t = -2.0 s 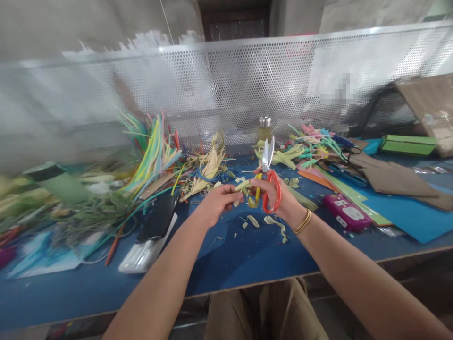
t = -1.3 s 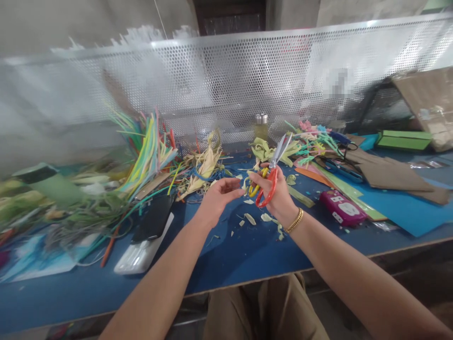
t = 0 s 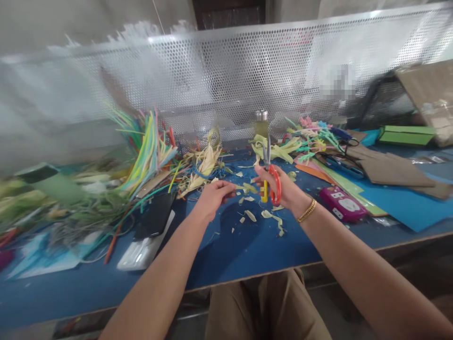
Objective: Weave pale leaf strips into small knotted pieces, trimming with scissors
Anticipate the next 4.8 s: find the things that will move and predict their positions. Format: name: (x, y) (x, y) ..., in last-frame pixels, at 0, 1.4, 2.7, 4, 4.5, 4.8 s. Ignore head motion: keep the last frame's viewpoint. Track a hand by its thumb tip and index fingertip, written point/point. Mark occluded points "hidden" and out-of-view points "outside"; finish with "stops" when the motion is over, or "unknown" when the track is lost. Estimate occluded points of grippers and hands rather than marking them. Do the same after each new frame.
red and yellow handled scissors: (269, 174) (261, 214) (295, 192) (298, 188) stops
pale green knotted leaf strip: (245, 188) (244, 181) (254, 200) (230, 207) (227, 186) (224, 178)
left hand: (237, 185)/(233, 190) (235, 181)/(235, 183) (251, 201)/(252, 196) (238, 222)/(234, 224) (214, 184)/(217, 180) (224, 176)/(225, 180)
right hand: (255, 166)/(261, 171) (246, 221)/(257, 223) (299, 190)/(301, 192) (240, 213)/(238, 197) (232, 188)/(234, 183) (228, 179)/(229, 176)

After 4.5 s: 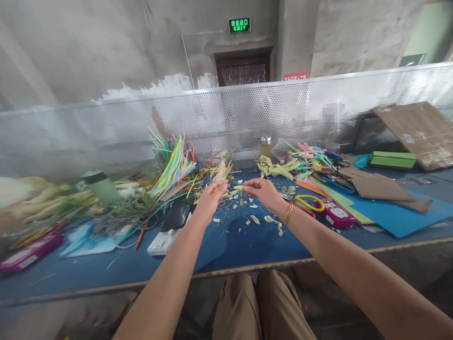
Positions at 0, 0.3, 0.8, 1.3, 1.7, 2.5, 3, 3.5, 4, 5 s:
left hand: (229, 186)/(230, 185) (236, 182)/(236, 186) (236, 187)/(234, 191) (238, 187)/(236, 191) (239, 187)/(236, 190) (241, 191)/(237, 193) (244, 191)/(241, 191) (242, 191)/(237, 190) (239, 188)/(233, 189) (244, 193)/(238, 195)

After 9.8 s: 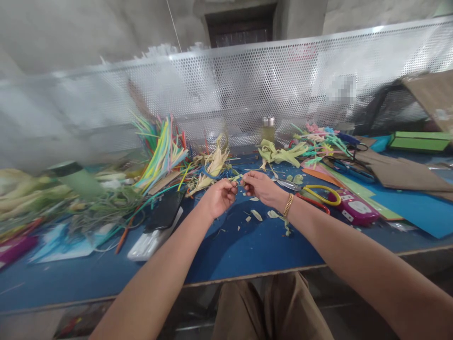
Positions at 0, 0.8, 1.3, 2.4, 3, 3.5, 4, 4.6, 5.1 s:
left hand: (233, 189)/(231, 184) (239, 181)/(234, 184) (240, 184)/(233, 187) (239, 184)/(235, 185) (236, 179)/(241, 185) (237, 179)/(236, 184) (239, 181)/(234, 183) (240, 186)/(232, 185) (240, 188)/(233, 187)
right hand: (240, 179)/(244, 181) (239, 183)/(241, 185) (240, 184)/(240, 186) (240, 183)/(242, 186) (245, 177)/(245, 180) (242, 185)/(241, 188) (241, 184)/(244, 191) (242, 187)/(242, 189) (241, 190)/(242, 190)

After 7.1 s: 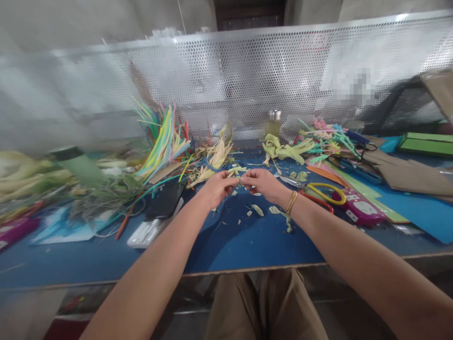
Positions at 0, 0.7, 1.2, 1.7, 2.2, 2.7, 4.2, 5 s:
pale green knotted leaf strip: (237, 173) (241, 174) (242, 176) (224, 164) (237, 173) (237, 173) (240, 174) (240, 178)
left hand: (242, 181)/(235, 176) (240, 181)/(236, 175) (241, 178)/(239, 180) (228, 168)/(224, 170) (243, 178)/(234, 180) (242, 181)/(233, 177) (241, 182)/(234, 178) (240, 187)/(233, 182)

